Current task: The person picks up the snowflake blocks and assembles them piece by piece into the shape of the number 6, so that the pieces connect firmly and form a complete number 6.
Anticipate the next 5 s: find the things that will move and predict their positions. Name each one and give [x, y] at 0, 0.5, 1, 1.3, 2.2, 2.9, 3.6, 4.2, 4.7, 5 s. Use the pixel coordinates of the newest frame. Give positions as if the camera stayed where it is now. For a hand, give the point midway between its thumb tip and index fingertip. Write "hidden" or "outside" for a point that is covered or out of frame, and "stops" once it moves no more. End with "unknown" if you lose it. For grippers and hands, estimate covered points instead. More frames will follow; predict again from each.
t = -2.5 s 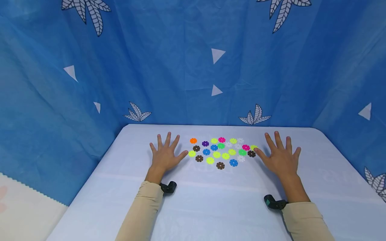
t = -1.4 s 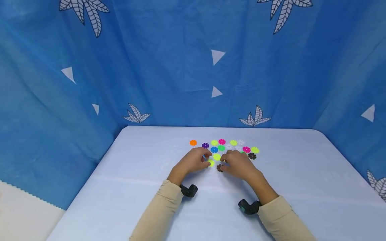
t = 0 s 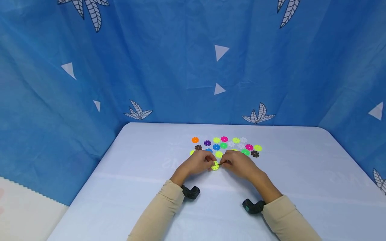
neon yellow snowflake block: [215, 165] [216, 167] [215, 163] [214, 164] [213, 164] [213, 165] [213, 167] [214, 174] stops
blue snowflake block: [236, 163] [236, 163] [236, 163] [236, 163] [226, 166] [226, 167] [224, 166] stops
left hand: [215, 165] [216, 167] [220, 169] [220, 169] [220, 169] [220, 169] [220, 171] [219, 171] [221, 168] [221, 168]
right hand: [221, 167] [221, 169] [222, 167] [237, 163] [229, 165] [227, 165] [226, 164] [232, 158] [244, 161] [243, 163]

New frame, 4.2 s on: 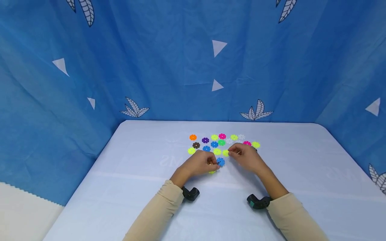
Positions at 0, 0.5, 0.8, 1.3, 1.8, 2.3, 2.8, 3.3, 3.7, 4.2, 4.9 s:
white snowflake block: hidden [240, 156] [242, 157] [228, 161] [226, 161] [225, 161] [224, 161] [222, 162] stops
right hand: [230, 155] [243, 159] [241, 160] [230, 163] [228, 163] [227, 163] [226, 164] [224, 165] [229, 159] [229, 154] [232, 158]

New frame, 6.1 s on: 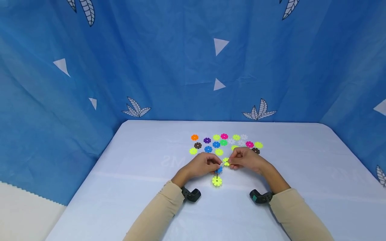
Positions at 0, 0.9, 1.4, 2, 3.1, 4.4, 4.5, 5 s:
brown snowflake block: [256, 151] [254, 151] [253, 155] [234, 161] [232, 160] [230, 161] stops
right hand: [230, 162] [257, 153] [256, 155] [237, 163] [235, 165] [254, 148] [260, 147] [260, 151]

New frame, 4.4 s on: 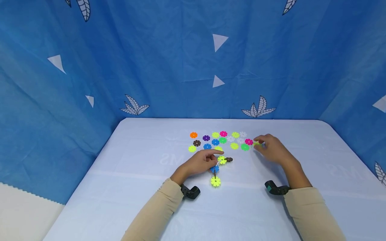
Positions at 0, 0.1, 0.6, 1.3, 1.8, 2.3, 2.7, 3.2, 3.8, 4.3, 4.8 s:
neon yellow snowflake block: [215, 181] [216, 181] [217, 182] [217, 183] [217, 184] [217, 186] [217, 186] [219, 186] [220, 184] [221, 184] [224, 186]
brown snowflake block: [229, 159] [229, 159] [228, 159] [227, 159] [227, 160] [226, 160] [225, 160] [225, 159] [223, 158] stops
neon yellow snowflake block: [257, 144] [257, 144] [257, 148] [235, 158] [233, 160] [231, 160] [231, 160] [230, 159] [229, 157] [228, 157] [226, 156]
green snowflake block: [245, 147] [245, 147] [245, 147] [245, 147] [245, 147] [245, 147] [245, 147] [245, 147] [244, 153] [238, 158] [232, 157]
right hand: [253, 146] [259, 144] [259, 149] [237, 157] [235, 158] [233, 160] [232, 159] [246, 148] [246, 153] [239, 158] [235, 159]

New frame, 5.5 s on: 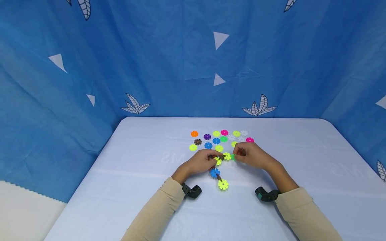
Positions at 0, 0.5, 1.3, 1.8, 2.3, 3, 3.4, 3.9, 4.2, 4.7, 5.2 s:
neon yellow snowflake block: [223, 185] [230, 188] [230, 190] [231, 188] [231, 188] [231, 188] [231, 187] [230, 190] [229, 191] [230, 193] [231, 195]
brown snowflake block: [220, 179] [225, 183] [225, 183] [225, 182] [225, 183] [225, 182] [225, 182] [224, 185] [223, 186] [223, 188] [224, 189]
blue snowflake block: [215, 173] [219, 178] [219, 179] [219, 178] [219, 178] [219, 178] [219, 178] [218, 180] [217, 181] [217, 184] [217, 185]
white snowflake block: [217, 167] [219, 171] [219, 172] [219, 172] [218, 172] [219, 172] [218, 171] [217, 173] [217, 174] [217, 177] [216, 179]
neon yellow snowflake block: [218, 161] [219, 165] [218, 167] [218, 166] [218, 166] [217, 166] [217, 165] [216, 167] [216, 167] [215, 170] [214, 171]
neon yellow snowflake block: [227, 157] [226, 157] [226, 158] [225, 158] [225, 158] [225, 157] [224, 157] [224, 159] [224, 159] [223, 161] [221, 162]
pink snowflake block: [250, 140] [250, 140] [250, 140] [250, 140] [250, 140] [247, 151] [238, 157] [238, 157] [239, 159] [236, 160] [234, 161]
right hand: [235, 159] [234, 160] [235, 161] [239, 157] [253, 144] [250, 151] [241, 156] [240, 156] [240, 156] [237, 158] [235, 159]

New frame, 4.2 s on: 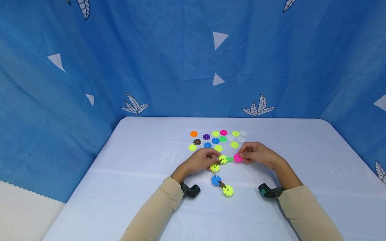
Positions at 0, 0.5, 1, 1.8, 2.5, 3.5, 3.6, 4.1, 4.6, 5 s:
neon yellow snowflake block: [228, 191] [229, 193] [230, 194] [231, 195] [233, 194] [234, 193] [236, 191] [238, 188] [243, 190] [243, 190]
brown snowflake block: [222, 185] [222, 188] [223, 189] [224, 189] [226, 190] [227, 189] [228, 187] [231, 185] [235, 190] [236, 190]
blue snowflake block: [217, 181] [216, 184] [216, 185] [217, 186] [219, 187] [220, 187] [221, 186] [223, 185] [228, 190] [228, 191]
white snowflake block: [216, 174] [216, 177] [215, 178] [216, 179] [216, 180] [218, 180] [218, 180] [220, 179] [222, 184] [223, 186]
neon yellow snowflake block: [215, 167] [214, 170] [213, 171] [213, 172] [213, 173] [214, 173] [214, 173] [215, 173] [217, 179] [216, 181]
brown snowflake block: hidden hidden hidden hidden hidden [216, 167] [216, 166] [215, 166] [216, 172] [215, 174]
neon yellow snowflake block: [223, 159] [222, 161] [221, 162] [220, 162] [219, 163] [219, 163] [219, 161] [218, 161] [216, 166] [215, 168]
green snowflake block: [230, 159] [228, 159] [227, 161] [226, 161] [224, 160] [224, 160] [223, 159] [221, 157] [220, 162] [218, 163]
pink snowflake block: [238, 159] [235, 160] [233, 161] [232, 161] [229, 160] [229, 159] [228, 157] [226, 155] [224, 159] [221, 160]
neon yellow snowflake block: [235, 145] [235, 145] [235, 145] [235, 145] [235, 145] [238, 153] [237, 155] [234, 155] [232, 158] [229, 159]
right hand: [239, 156] [236, 158] [234, 159] [233, 160] [233, 152] [239, 154] [240, 156] [237, 158] [234, 161] [232, 163]

